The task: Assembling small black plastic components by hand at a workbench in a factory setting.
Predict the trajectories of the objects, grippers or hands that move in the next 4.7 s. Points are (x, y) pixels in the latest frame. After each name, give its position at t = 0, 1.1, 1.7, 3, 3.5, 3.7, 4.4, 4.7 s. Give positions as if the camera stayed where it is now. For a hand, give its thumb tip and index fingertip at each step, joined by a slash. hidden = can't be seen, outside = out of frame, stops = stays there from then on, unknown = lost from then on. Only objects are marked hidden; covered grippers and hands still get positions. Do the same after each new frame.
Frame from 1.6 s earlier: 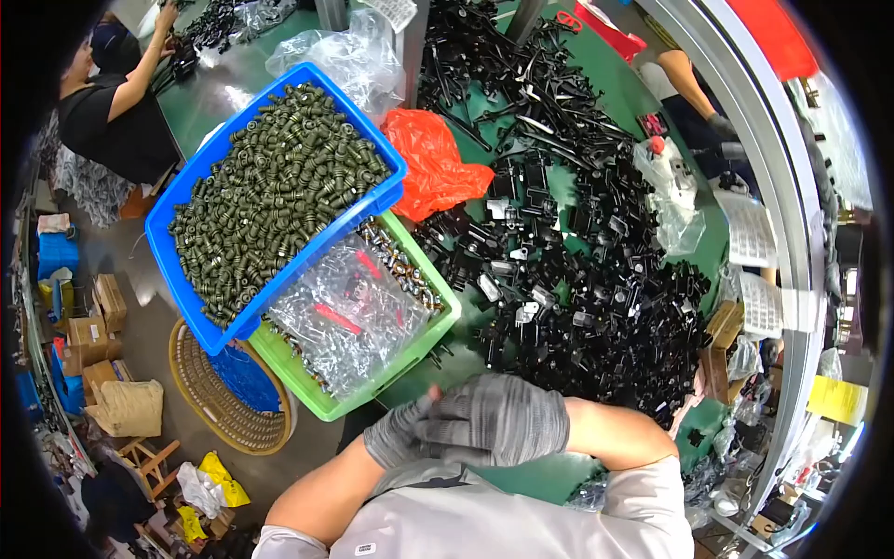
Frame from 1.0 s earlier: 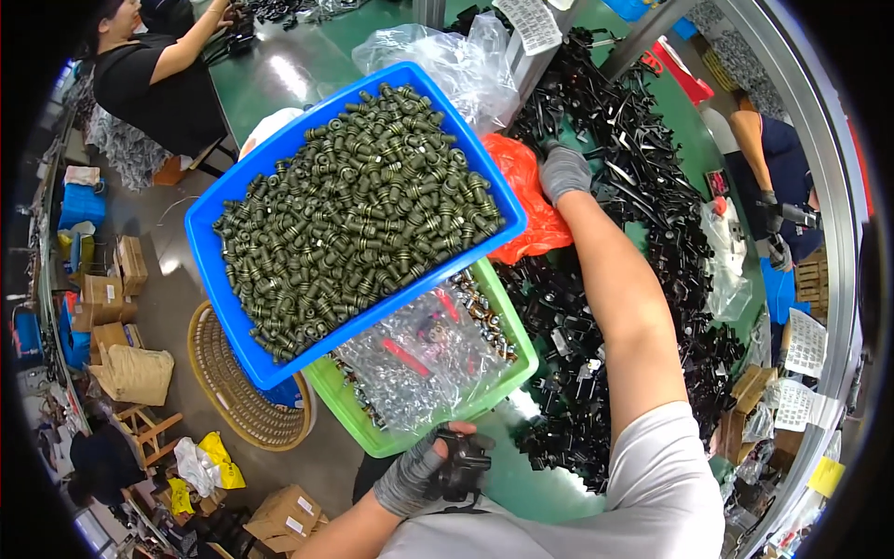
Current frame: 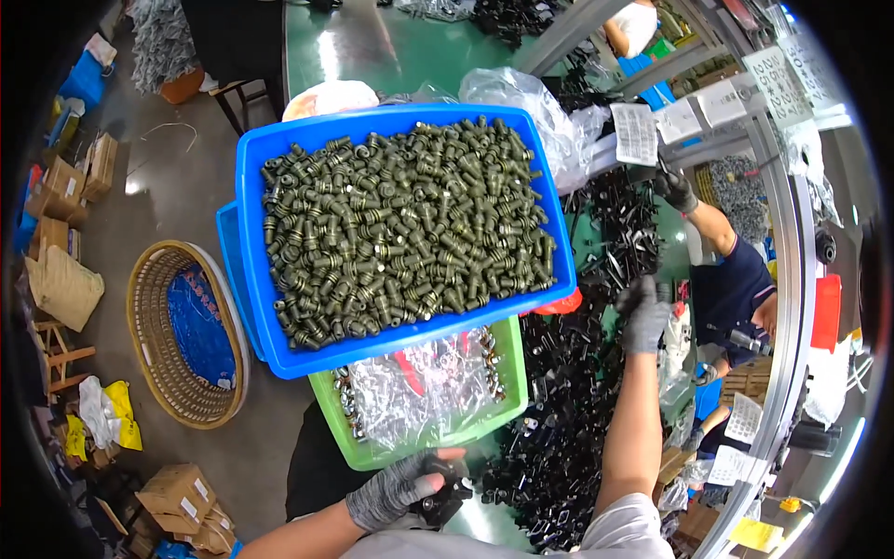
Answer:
black brake cylinder housing: (444, 496) outside outside (416, 553) (413, 549) outside outside outside
black brake lever: (629, 296) (472, 546) (486, 509) (469, 481) (471, 478) (446, 529) (495, 543) (514, 548)
left hand: (444, 479)/(459, 455) (450, 543)/(465, 540) (429, 548)/(447, 536) (428, 523)/(447, 518) (427, 518)/(439, 518) (435, 533)/(442, 534) (421, 555)/(410, 531) outside/(425, 539)
right hand: (647, 275)/(643, 275) (486, 548)/(484, 533) (571, 518)/(587, 508) (451, 545)/(447, 535) (452, 542)/(446, 533) (461, 537)/(460, 517) (437, 554)/(433, 539) outside/(442, 552)

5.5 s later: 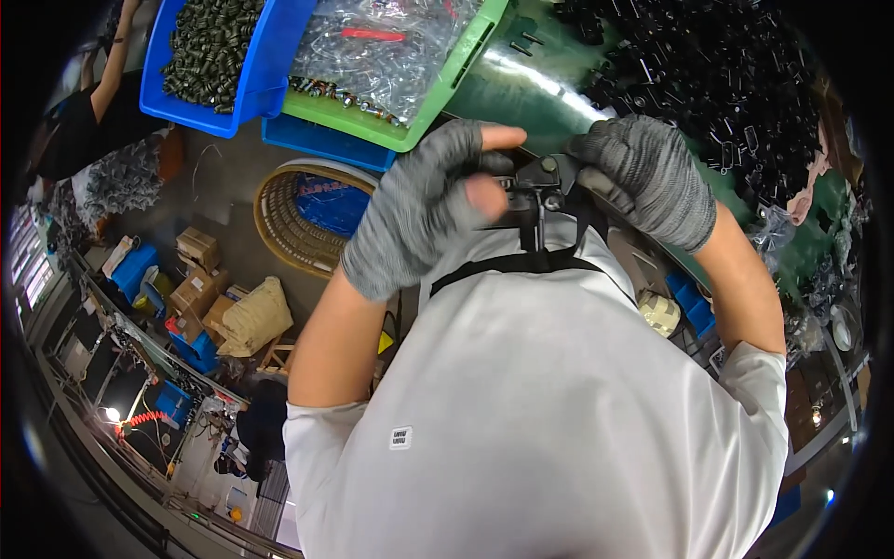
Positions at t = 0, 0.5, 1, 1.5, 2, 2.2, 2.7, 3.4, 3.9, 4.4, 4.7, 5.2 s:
black brake cylinder housing: (528, 203) (512, 208) (517, 180) (509, 169) (485, 160) (478, 125) (531, 144) (525, 163) (534, 166) (524, 163) (472, 130) (568, 142)
black brake lever: (576, 165) (566, 172) (564, 153) (562, 131) (550, 147) (537, 120) (598, 129) (571, 127) (577, 133) hidden hidden hidden
left hand: (516, 201)/(515, 144) (527, 246)/(522, 168) (543, 199)/(515, 146) (527, 201)/(515, 121) (481, 155)/(468, 127) (497, 140)/(469, 103) (548, 186)/(544, 107) (536, 194)/(535, 117) (543, 200)/(541, 123) (531, 203)/(523, 127) (475, 136)/(457, 100) (606, 181)/(557, 101)
right hand: (579, 176)/(575, 146) (578, 184)/(566, 150) (579, 169)/(568, 144) (570, 138)/(563, 105) (560, 160)/(555, 151) (550, 134)/(544, 116) (602, 144)/(588, 107) (578, 144)/(566, 105) (582, 144)/(570, 113) (593, 164)/(571, 147) (558, 149)/(559, 142) (638, 186)/(624, 162)

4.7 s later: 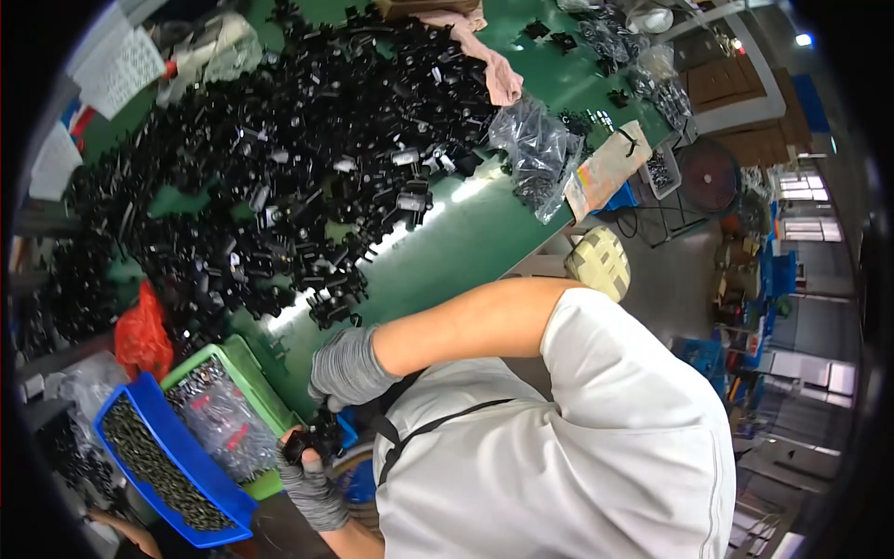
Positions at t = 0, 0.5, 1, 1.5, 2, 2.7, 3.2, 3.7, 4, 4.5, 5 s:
black brake cylinder housing: (307, 440) (313, 425) (338, 434) (337, 437) (321, 429) (358, 19) outside outside outside outside outside
left hand: (305, 452)/(291, 429) (332, 431)/(298, 400) (364, 438)/(313, 414) (363, 444)/(312, 425) (348, 429)/(303, 415) (275, 409)/(244, 413) (285, 405)/(255, 412) (297, 408)/(268, 416) (301, 412)/(270, 420) (302, 415)/(271, 423) (306, 419)/(277, 426)
right hand: (332, 407)/(332, 397) (359, 386)/(348, 374) (361, 379)/(339, 360) (356, 386)/(335, 371) (354, 381)/(341, 365) (354, 25)/(363, 22) outside outside outside outside outside

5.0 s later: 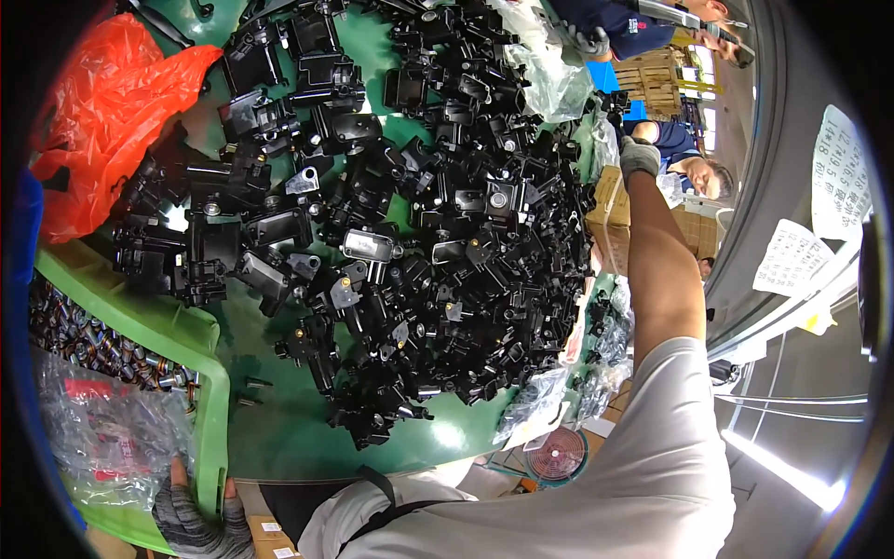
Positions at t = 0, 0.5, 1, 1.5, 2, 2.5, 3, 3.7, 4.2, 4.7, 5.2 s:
black brake cylinder housing: hidden hidden hidden hidden hidden hidden (524, 97) (315, 551) (283, 537) (260, 550) outside
left hand: (216, 484)/(171, 466) (219, 483)/(172, 463) (232, 475)/(178, 465) (235, 477)/(180, 466) (233, 483)/(181, 471) (226, 471)/(176, 454) (224, 465)/(175, 447) (256, 557)/(305, 449) (225, 534)/(269, 477) (211, 553)/(238, 491) outside/(234, 479)
right hand: (620, 135)/(628, 144) (627, 134)/(633, 133) (528, 166)/(539, 134) (501, 233)/(530, 157) (366, 330)/(362, 181) (566, 137)/(575, 129) (507, 108)/(518, 94) (359, 548)/(324, 534) outside outside outside

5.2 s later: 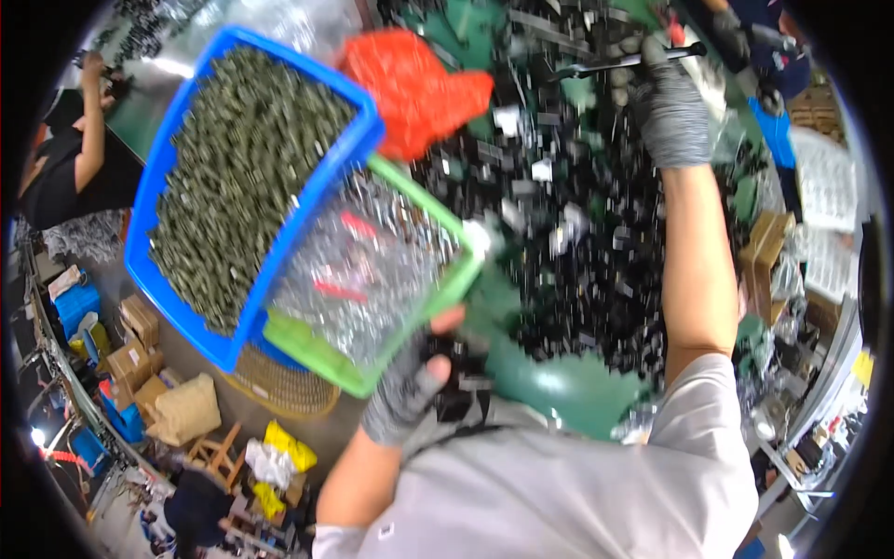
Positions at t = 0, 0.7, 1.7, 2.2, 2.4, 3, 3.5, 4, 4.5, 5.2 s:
black brake cylinder housing: (461, 377) (468, 460) (422, 455) (441, 458) (441, 460) (430, 478) (414, 476) (432, 478) (430, 472) (450, 446)
black brake lever: (626, 61) (535, 405) (433, 364) (475, 370) (477, 378) (472, 438) (535, 423) (549, 425) (474, 446) (493, 417)
left hand: (444, 365)/(455, 313) (455, 420)/(502, 399) (397, 428)/(442, 400) (428, 424)/(464, 423) (431, 426)/(463, 417) (453, 469)/(449, 426) (441, 466)/(438, 439) (460, 468)/(452, 433) (454, 456)/(455, 425) (444, 464)/(451, 429)
right hand: (639, 38)/(618, 43) (555, 395)/(532, 381) (472, 309)/(472, 289) (456, 453)/(451, 452) (460, 455)/(444, 445) (485, 452)/(467, 437) (473, 458)/(462, 441) (483, 461)/(470, 444) (486, 451)/(475, 434) (488, 430)/(488, 406)

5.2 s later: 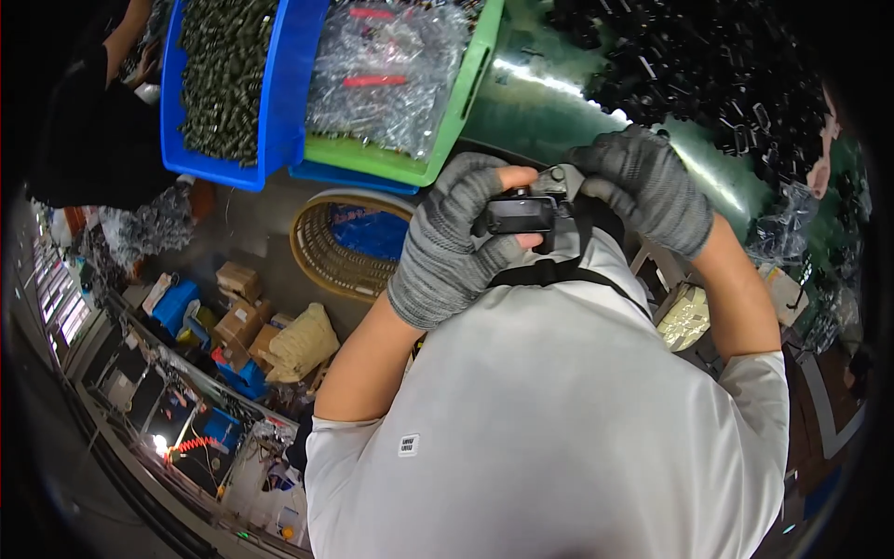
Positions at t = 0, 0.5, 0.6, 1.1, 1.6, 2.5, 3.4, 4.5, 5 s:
black brake cylinder housing: (524, 214) (544, 142) (555, 115) (816, 99) hidden hidden hidden hidden hidden
black brake lever: (576, 179) (597, 166) (604, 135) hidden hidden hidden hidden hidden hidden
empty clear plastic bag: hidden hidden hidden hidden hidden hidden outside (354, 113) (354, 113)
black brake cylinder housing: hidden hidden hidden hidden hidden hidden hidden outside (559, 75)
left hand: (526, 249)/(516, 182) (554, 154)/(532, 125) (566, 126)/(530, 86) (457, 84)/(448, 33) (463, 92)/(438, 46) (473, 90)/(446, 57) (481, 90)/(441, 61) (332, 162)/(278, 148) (501, 53)/(534, 72)
right hand: (575, 198)/(564, 167) (604, 176)/(594, 157) (610, 149)/(600, 129) (804, 96)/(804, 95) unknown

